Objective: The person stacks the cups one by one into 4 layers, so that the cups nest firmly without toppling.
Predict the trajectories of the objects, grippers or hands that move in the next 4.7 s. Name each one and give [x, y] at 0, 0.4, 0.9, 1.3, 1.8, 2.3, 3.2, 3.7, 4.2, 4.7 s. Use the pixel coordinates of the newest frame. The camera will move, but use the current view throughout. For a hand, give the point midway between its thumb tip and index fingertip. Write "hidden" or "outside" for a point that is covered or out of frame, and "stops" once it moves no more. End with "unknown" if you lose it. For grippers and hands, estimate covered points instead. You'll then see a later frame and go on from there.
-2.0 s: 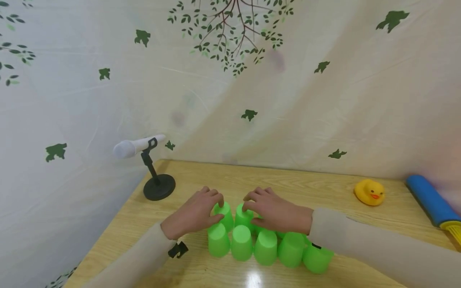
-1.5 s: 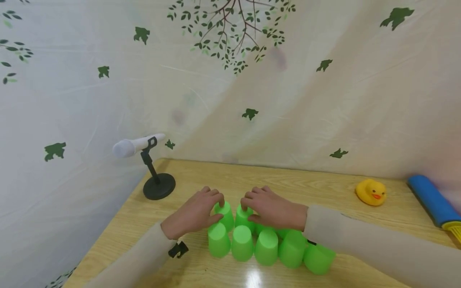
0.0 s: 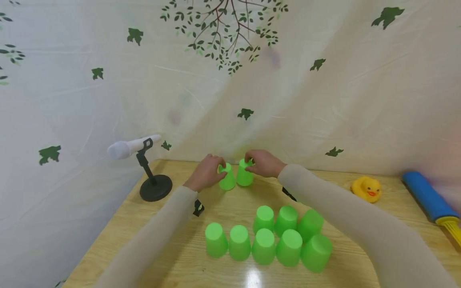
green plastic cup: [264, 218] [264, 218] [264, 218] [264, 218] [264, 218] [264, 218] [267, 222] [268, 222] [264, 216] [257, 190]
green plastic cup: [286, 218] [286, 218] [286, 218] [286, 218] [286, 218] [286, 218] [286, 220] [286, 220] [286, 220] [284, 196]
left hand: [226, 171] [227, 168] [228, 168] [228, 166] [226, 173] [242, 198] [265, 219] [265, 218] [263, 209] [256, 182]
right hand: [247, 167] [245, 168] [246, 169] [248, 166] [266, 168] [283, 195] [291, 220] [290, 219] [290, 219] [290, 194]

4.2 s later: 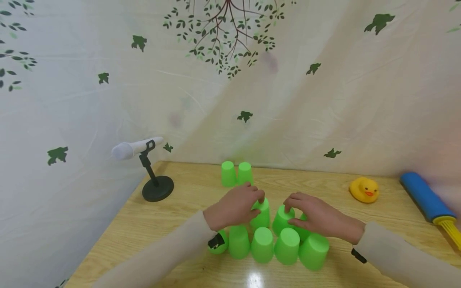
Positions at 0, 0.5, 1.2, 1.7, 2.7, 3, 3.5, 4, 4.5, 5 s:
green plastic cup: [261, 213] [254, 188] [262, 179] [264, 179] [263, 176] stops
green plastic cup: [283, 218] [281, 195] [283, 178] [282, 179] stops
left hand: [261, 208] [255, 182] [263, 174] [266, 172] [260, 168] [248, 173] [225, 197] [214, 224] [212, 232] [213, 234]
right hand: [287, 218] [287, 194] [286, 175] [284, 175] [284, 171] [291, 172] [304, 200] [314, 219] [313, 224] [313, 224]

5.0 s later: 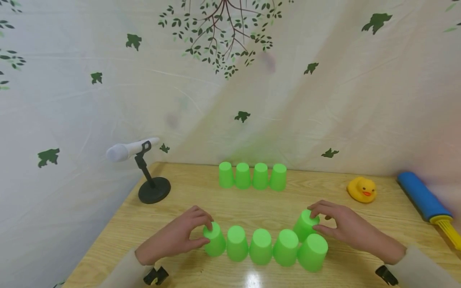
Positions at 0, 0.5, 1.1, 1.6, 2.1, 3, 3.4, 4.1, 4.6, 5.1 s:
green plastic cup: [307, 223] [305, 223] [298, 192] [288, 173] [278, 158] [272, 158] stops
green plastic cup: [214, 239] [213, 236] [214, 202] [222, 177] [229, 160] [235, 157] stops
left hand: [211, 237] [210, 233] [211, 200] [220, 172] [228, 155] [236, 151] [236, 150] [233, 150] stops
right hand: [312, 225] [311, 222] [305, 190] [294, 170] [282, 155] [274, 152] [274, 151] [275, 151] stops

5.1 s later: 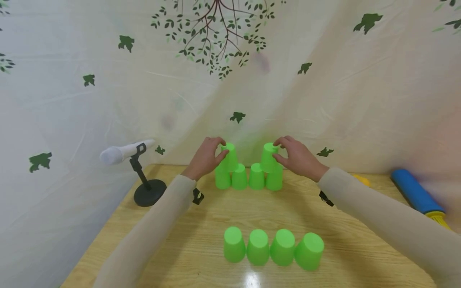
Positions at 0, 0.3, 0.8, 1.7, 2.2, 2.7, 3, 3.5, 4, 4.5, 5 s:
green plastic cup: [234, 244] [234, 244] [234, 244] [234, 244] [234, 244] [234, 244] [232, 228] [240, 182] [245, 159] [251, 157] [249, 158]
green plastic cup: [258, 247] [258, 247] [258, 247] [258, 247] [258, 247] [258, 244] [261, 230] [269, 185] [272, 150] [275, 135] [269, 133]
left hand: [227, 149] [219, 145] [221, 182] [233, 240] [232, 242] [232, 239] [229, 223] [237, 180] [245, 154] [251, 151] [250, 151]
right hand: [274, 151] [279, 159] [274, 202] [262, 246] [263, 246] [263, 244] [266, 229] [276, 184] [279, 145] [280, 130] [272, 127]

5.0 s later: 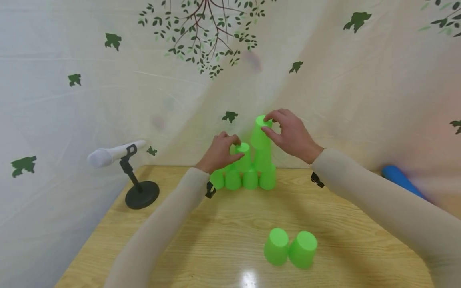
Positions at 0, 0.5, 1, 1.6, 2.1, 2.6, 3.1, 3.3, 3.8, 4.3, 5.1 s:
green plastic cup: [261, 133] [253, 135] stops
green plastic cup: [277, 246] [277, 246] [277, 246] [277, 246] [277, 246] [277, 246] [277, 246] [276, 248] [276, 248] [273, 246] [231, 209]
green plastic cup: [303, 250] [303, 250] [303, 250] [303, 250] [303, 250] [303, 250] [303, 250] [299, 259] [301, 258] [295, 258] [271, 227]
left hand: [243, 151] [242, 149] [241, 149] [240, 149] [233, 157] [255, 196] [273, 237] [276, 242] [277, 244] [274, 243] [229, 204]
right hand: [263, 127] [254, 127] [254, 126] [256, 127] [272, 141] [290, 180] [300, 232] [307, 240] [308, 248] [305, 249] [290, 217]

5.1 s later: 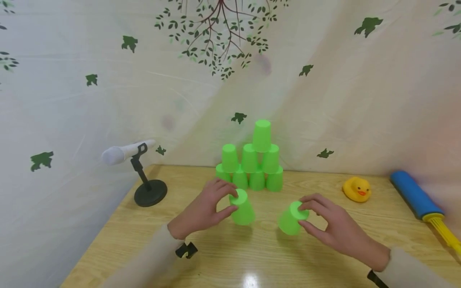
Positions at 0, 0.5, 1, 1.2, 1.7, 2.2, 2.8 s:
green plastic cup: [242, 207] [230, 183] [232, 146] [234, 141] [239, 135] stops
green plastic cup: [293, 218] [284, 189] [279, 143] [275, 124] [263, 102] [254, 107] [247, 108]
left hand: [239, 204] [227, 181] [230, 141] [233, 133] [238, 125] stops
right hand: [300, 218] [292, 187] [286, 137] [280, 118] [266, 93] [255, 97] [247, 98]

